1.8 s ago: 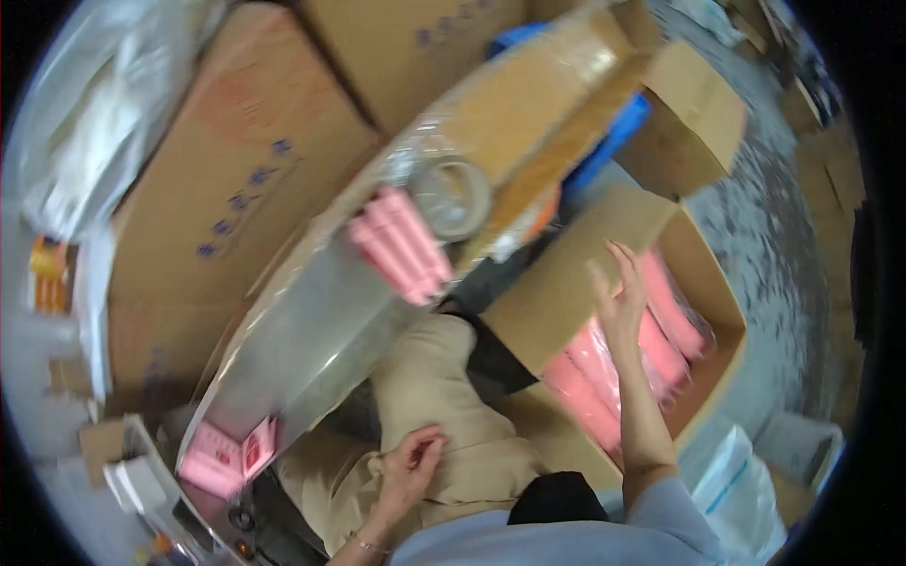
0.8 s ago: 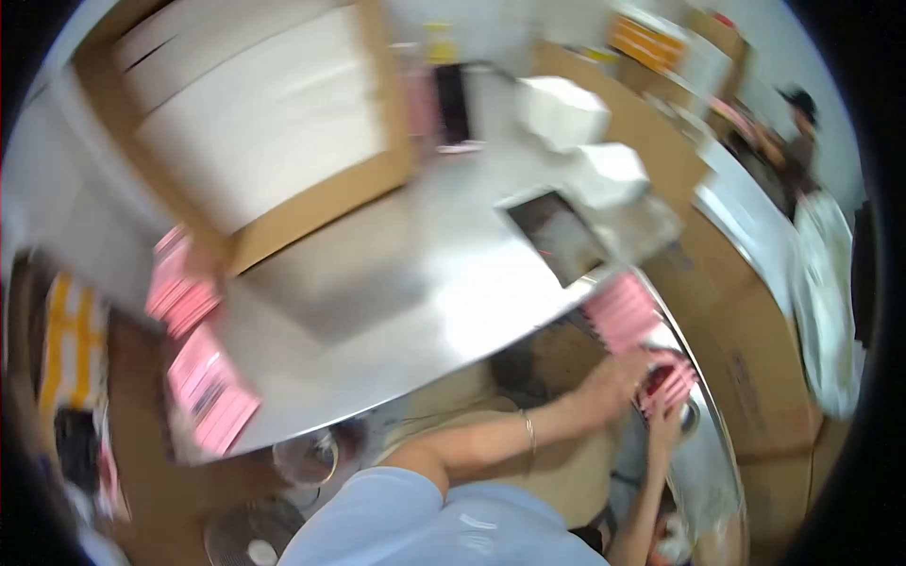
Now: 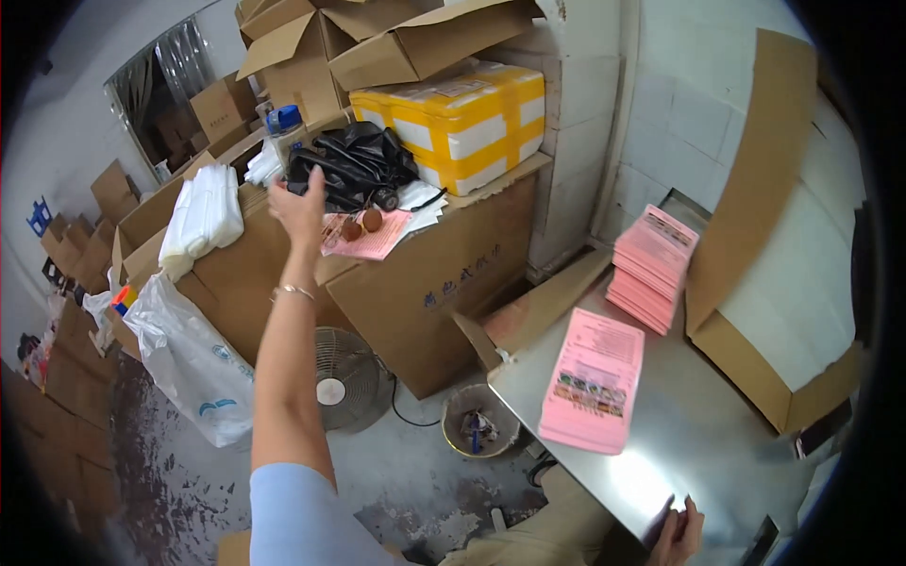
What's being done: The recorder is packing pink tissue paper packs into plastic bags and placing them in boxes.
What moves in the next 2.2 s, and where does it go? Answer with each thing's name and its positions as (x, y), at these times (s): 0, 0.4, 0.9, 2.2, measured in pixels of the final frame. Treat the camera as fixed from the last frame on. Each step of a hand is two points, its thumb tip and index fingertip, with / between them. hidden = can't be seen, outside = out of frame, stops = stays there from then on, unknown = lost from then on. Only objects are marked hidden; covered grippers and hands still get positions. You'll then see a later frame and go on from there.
clear tea bottle with blue base: (289, 143) (274, 147) (243, 151) (480, 564)
blue bottle lid: (283, 119) (271, 127) (200, 122) outside
left hand: (318, 168)/(277, 175) (299, 142)/(269, 139) (245, 128)/(228, 126) outside/(520, 523)
right hand: (670, 496)/(680, 486) (675, 527)/(678, 523) (689, 515)/(684, 512) outside/(542, 531)

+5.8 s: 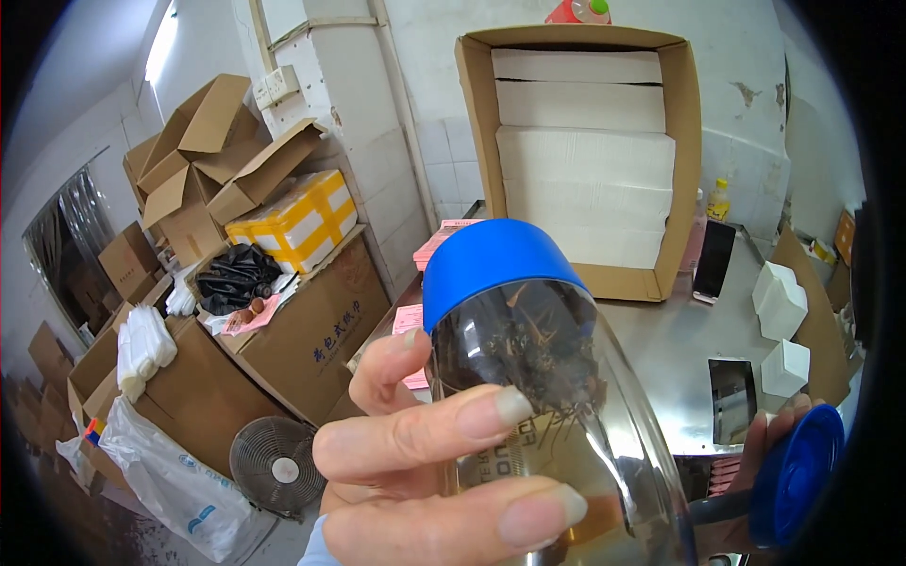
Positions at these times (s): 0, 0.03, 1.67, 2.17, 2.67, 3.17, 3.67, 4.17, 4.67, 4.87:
clear tea bottle with blue base: (545, 410) (542, 414) hidden hidden (516, 432) (465, 465) (457, 492) (371, 514) (389, 525) (390, 529)
blue bottle lid: (797, 475) (797, 476) hidden hidden hidden (781, 519) (586, 464) (407, 485) (417, 502) (419, 513)
right hand: (830, 372)/(800, 388) (830, 372)/(799, 387) (813, 435)/(799, 430) (807, 447)/(801, 440) (745, 492)/(763, 441) (723, 523)/(753, 442) (582, 526)/(612, 389) (437, 508)/(384, 476) (425, 534)/(401, 481) (419, 540)/(412, 485)

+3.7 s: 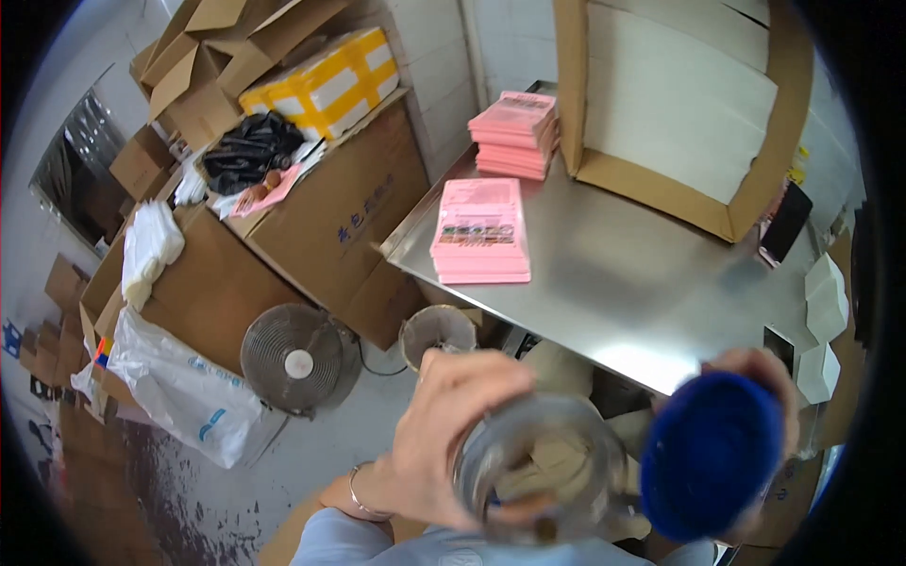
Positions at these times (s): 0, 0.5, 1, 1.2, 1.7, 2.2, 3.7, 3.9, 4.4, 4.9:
clear tea bottle with blue base: (527, 460) (394, 447) (410, 450) (409, 452) (372, 406) (237, 293) hidden hidden hidden hidden
blue bottle lid: (711, 456) (443, 419) (445, 428) (444, 438) (392, 388) (200, 263) hidden hidden hidden hidden
pink printed tissue wrapper: hidden hidden hidden hidden hidden hidden (507, 227) (493, 228) (673, 329) (702, 386)
folded white tissues: hidden hidden hidden hidden hidden hidden hidden (825, 365) (824, 365) (743, 351)
left hand: (533, 490)/(519, 375) (420, 479)/(453, 415) (437, 471)/(432, 412) (435, 478)/(429, 422) (403, 434)/(385, 375) (247, 298)/(229, 272) (493, 218)/(487, 174) (471, 227)/(472, 210) (665, 340)/(665, 330) (696, 410)/(717, 375)
right hand: (683, 534)/(759, 357) (476, 449)/(416, 407) (450, 467)/(429, 400) (442, 471)/(440, 402) (396, 435)/(377, 361) (438, 412)/(431, 364) (821, 369)/(828, 364) (812, 366)/(814, 369) (811, 370)/(811, 377) (735, 394)/(746, 365)

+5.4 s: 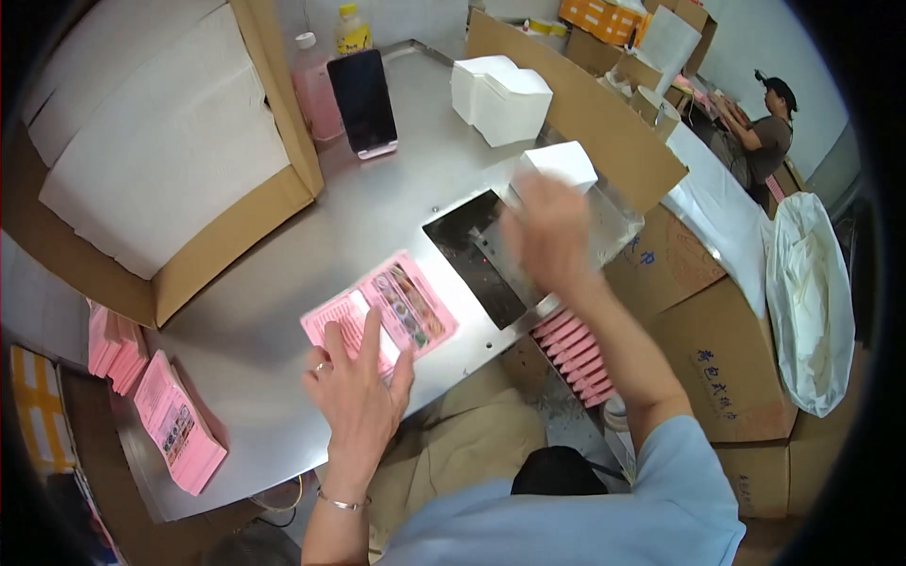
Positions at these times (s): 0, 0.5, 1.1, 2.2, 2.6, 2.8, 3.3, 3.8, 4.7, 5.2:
stack of pink printed wrappers: (180, 423) (180, 423) (180, 423) (244, 394) (245, 378) stops
pink printed tissue wrapper: (379, 320) (404, 330) (406, 315) (537, 279) hidden hidden hidden hidden hidden hidden
pink printed tissue wrapper: hidden hidden hidden (231, 382) (395, 336) (393, 339) (414, 292) (401, 335) (487, 276) (526, 268)
pink printed tissue wrapper: hidden hidden hidden hidden hidden hidden hidden hidden (225, 368) (400, 320)
folded white tissues: (561, 160) (556, 166) (414, 351) hidden hidden hidden hidden hidden hidden hidden
folded white tissues: hidden hidden hidden (562, 180) (565, 182) (566, 180) (493, 254) (395, 346) hidden hidden
left hand: (405, 361)/(374, 320) (424, 356)/(395, 330) (427, 379)/(394, 315) (222, 395)/(213, 387) (403, 360)/(392, 354) (400, 362)/(390, 354) (448, 358)/(410, 300) (438, 363)/(396, 329) (299, 395)/(304, 371) (393, 350)/(398, 329)
right hand: (508, 211)/(518, 201) (541, 185)/(547, 182) (436, 385)/(411, 366) (550, 196)/(556, 198) (562, 198)/(563, 203) (563, 199)/(561, 192) (417, 313)/(413, 303) (557, 204)/(558, 203) (498, 273)/(502, 270) (561, 206)/(555, 180)

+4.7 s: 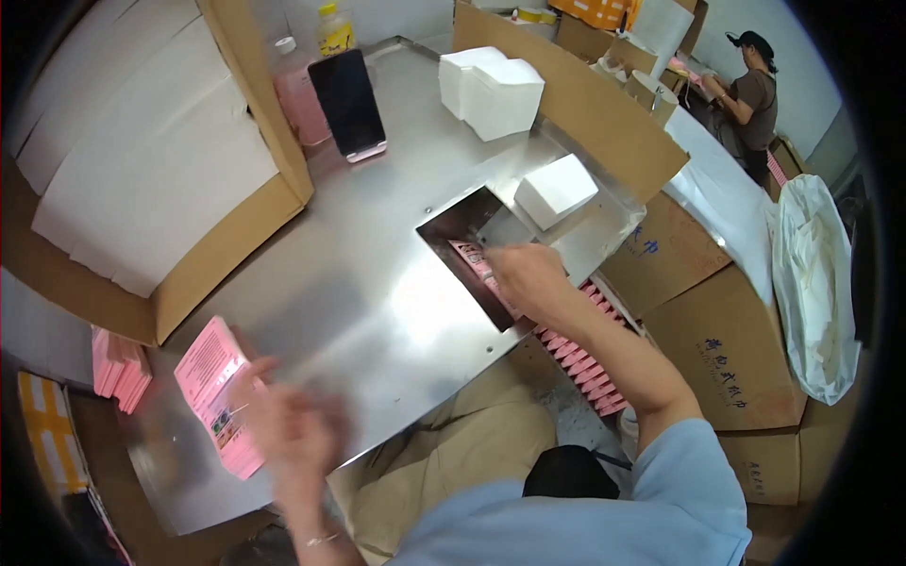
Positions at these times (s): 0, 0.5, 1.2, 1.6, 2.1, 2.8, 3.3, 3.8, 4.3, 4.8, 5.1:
pink printed tissue wrapper: (484, 272) (524, 261) hidden hidden hidden hidden hidden hidden hidden hidden hidden
pink printed tissue wrapper: (221, 386) (395, 326) (412, 315) (453, 335) (477, 263) (534, 269) hidden hidden hidden hidden hidden
pink printed tissue wrapper: hidden hidden hidden hidden (235, 395) (427, 326) (436, 319) (426, 320) (457, 335) (473, 260) (518, 249)
folded white tissues: hidden hidden (558, 177) (498, 229) hidden hidden hidden hidden hidden hidden hidden
folded white tissues: hidden hidden hidden hidden (557, 187) (552, 176) (436, 382) (420, 332) hidden hidden hidden
folded white tissues: hidden hidden hidden hidden hidden hidden (550, 188) (549, 183) (501, 226) hidden hidden
left hand: (297, 407)/(300, 384) (390, 356)/(393, 334) (441, 352)/(403, 319) (456, 378)/(441, 332) (381, 403)/(383, 361) (402, 364)/(408, 344) (443, 380)/(417, 328) (452, 357)/(418, 315) (456, 373)/(437, 326) (379, 389)/(379, 358) (240, 394)/(229, 382)
right hand: (495, 268)/(499, 265) (557, 195)/(550, 169) (539, 201)/(547, 192) (521, 265)/(506, 237) (491, 267)/(483, 259) (542, 199)/(546, 190) (443, 362)/(425, 336) (533, 207)/(545, 198) (521, 261)/(508, 237) (477, 265)/(483, 261) (516, 234)/(528, 218)

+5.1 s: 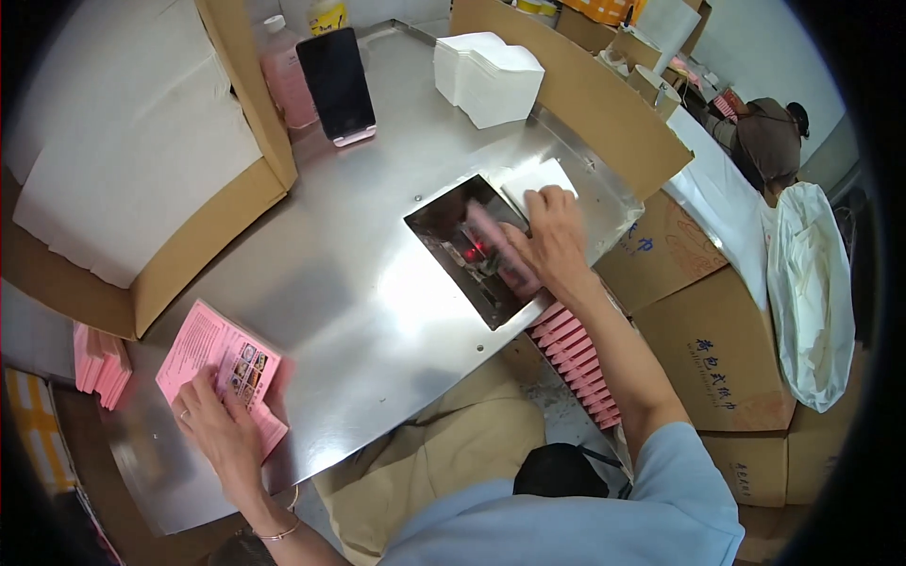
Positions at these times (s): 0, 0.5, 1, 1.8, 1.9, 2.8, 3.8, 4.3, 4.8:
pink printed tissue wrapper: (219, 368) (225, 372) (227, 379) (363, 316) (392, 327) (411, 285) (433, 331) stops
double stack of white tissues: (488, 79) (488, 79) (493, 104) (539, 151) (537, 151) (544, 154) stops
small stack of white tissues: (539, 185) (510, 39) hidden hidden hidden hidden hidden hidden hidden
left hand: (221, 392)/(209, 380) (226, 398)/(223, 395) (226, 411)/(223, 407) (354, 356)/(349, 341) (365, 354)/(361, 340) (440, 354)/(396, 289) (433, 369)/(422, 328) (432, 367)/(417, 328) (432, 370)/(415, 337)
right hand: (505, 229)/(517, 213) (503, 53)/(515, 54) (457, 62)/(478, 78) (552, 163)/(564, 169) (553, 162)/(564, 169) (422, 314)/(416, 298) (551, 167)/(559, 168) (556, 172)/(561, 175) (566, 178)/(565, 154)

